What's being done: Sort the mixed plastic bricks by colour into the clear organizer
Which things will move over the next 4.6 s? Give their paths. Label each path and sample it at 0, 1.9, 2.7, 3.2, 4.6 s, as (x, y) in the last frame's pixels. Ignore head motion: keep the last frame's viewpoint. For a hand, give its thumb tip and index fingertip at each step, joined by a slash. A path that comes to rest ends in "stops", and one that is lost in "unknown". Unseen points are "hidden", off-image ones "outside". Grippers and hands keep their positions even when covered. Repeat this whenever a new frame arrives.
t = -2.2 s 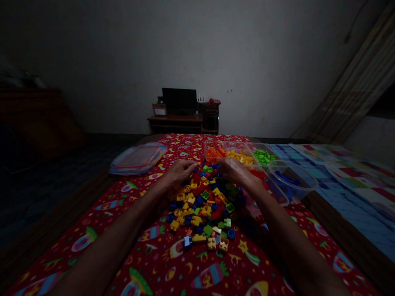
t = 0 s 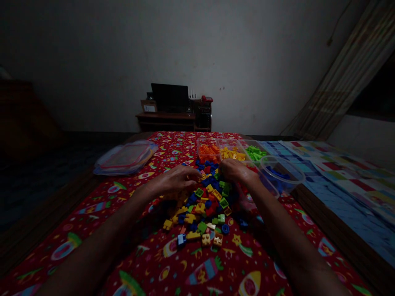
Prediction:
pile of mixed plastic bricks: (201, 204) (205, 194) (199, 197) (203, 206) (195, 198)
left hand: (196, 183)/(201, 180) (223, 199)/(226, 195) (226, 235)/(235, 226) (202, 190)/(207, 190) (189, 181)/(193, 183)
right hand: (224, 171)/(220, 171) (259, 144)/(264, 140) (240, 136)/(234, 135) (223, 156)/(219, 162) (219, 168)/(215, 169)

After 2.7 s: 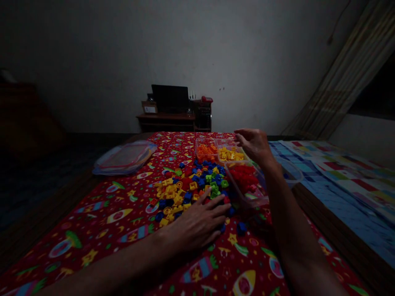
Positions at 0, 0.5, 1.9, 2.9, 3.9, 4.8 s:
pile of mixed plastic bricks: (194, 196) (197, 204) (190, 198) (183, 198) (185, 193) (185, 193)
left hand: (222, 234)/(231, 226) (199, 189)/(204, 189) (186, 180)/(191, 182) (173, 174)/(179, 170) (174, 177)/(180, 173) (182, 183)/(189, 183)
right hand: (236, 136)/(231, 134) (219, 155)/(216, 162) (217, 168)/(213, 168) (221, 185)/(223, 188) (220, 184)/(218, 182) (261, 154)/(258, 154)

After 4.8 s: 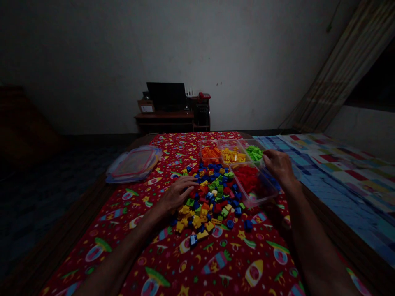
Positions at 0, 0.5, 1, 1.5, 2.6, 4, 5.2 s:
small yellow brick: hidden hidden hidden hidden (203, 189) (231, 158) hidden
pile of mixed plastic bricks: (209, 201) (209, 201) (209, 201) (209, 201) (209, 201) (201, 199) (200, 199)
left hand: (193, 187)/(199, 187) (193, 188)/(200, 187) (188, 182)/(191, 173) (188, 189)/(193, 185) (203, 188)/(203, 189) (221, 198)/(222, 196) (201, 183)/(206, 179)
right hand: (263, 157)/(261, 156) (229, 179)/(227, 181) (229, 182)/(222, 178) (235, 169)/(234, 168) (208, 194)/(209, 195) (230, 158)/(228, 163) (214, 180)/(207, 174)

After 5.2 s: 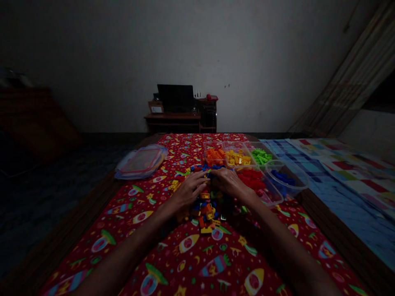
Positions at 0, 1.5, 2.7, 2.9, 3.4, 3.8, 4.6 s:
small yellow brick: hidden (205, 179) (196, 174) (198, 174) (242, 151) hidden hidden
left hand: (204, 184)/(208, 180) (205, 183)/(208, 177) (201, 179)/(200, 168) (201, 175)/(202, 170) (174, 193)/(176, 190) (180, 197)/(181, 196) (198, 185)/(199, 184)
right hand: (216, 182)/(209, 176) (210, 184)/(204, 179) (206, 183)/(198, 178) (209, 179)/(202, 177) (243, 150)/(241, 149) (227, 164)/(224, 168) (215, 171)/(215, 172)

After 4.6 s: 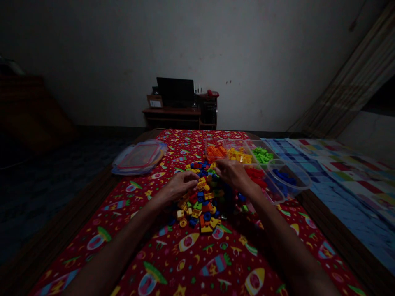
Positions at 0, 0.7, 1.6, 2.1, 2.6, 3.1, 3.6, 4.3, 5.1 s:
left hand: (199, 183)/(199, 182) (191, 178)/(195, 172) (195, 176)/(198, 170) (197, 178)/(199, 173) (192, 177)/(194, 177) (194, 191)/(195, 190) (195, 187)/(197, 181) (184, 168)/(186, 167) (207, 160)/(207, 159)
right hand: (217, 169)/(217, 170) (211, 181)/(209, 184) (246, 154)/(245, 146) (218, 173)/(212, 174) (209, 180)/(208, 182) (245, 167)/(244, 166) (213, 180)/(209, 177) (247, 168)/(249, 169) (233, 160)/(230, 153)

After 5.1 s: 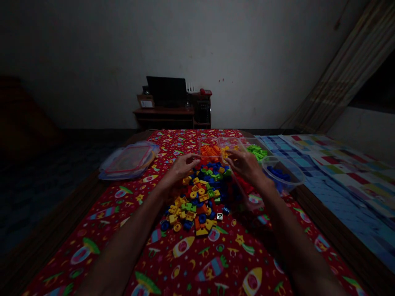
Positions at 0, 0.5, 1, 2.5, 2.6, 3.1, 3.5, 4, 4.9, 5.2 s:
small red brick: hidden hidden hidden hidden hidden hidden (174, 179) (193, 179) hidden hidden
left hand: (200, 161)/(200, 159) (190, 160)/(190, 159) (171, 180)/(174, 175) (210, 163)/(208, 175) (200, 166)/(196, 173) (171, 182)/(170, 180) (176, 178)/(177, 176) (192, 180)/(196, 173) (198, 174)/(200, 171) (202, 179)/(204, 174)
right hand: (227, 159)/(224, 152) (234, 162)/(233, 163) (243, 160)/(241, 162) (220, 170)/(220, 170) (229, 168)/(231, 169) (239, 156)/(239, 157) (228, 166)/(228, 169) (216, 176)/(216, 179) (212, 181)/(213, 184) (212, 179)/(213, 180)

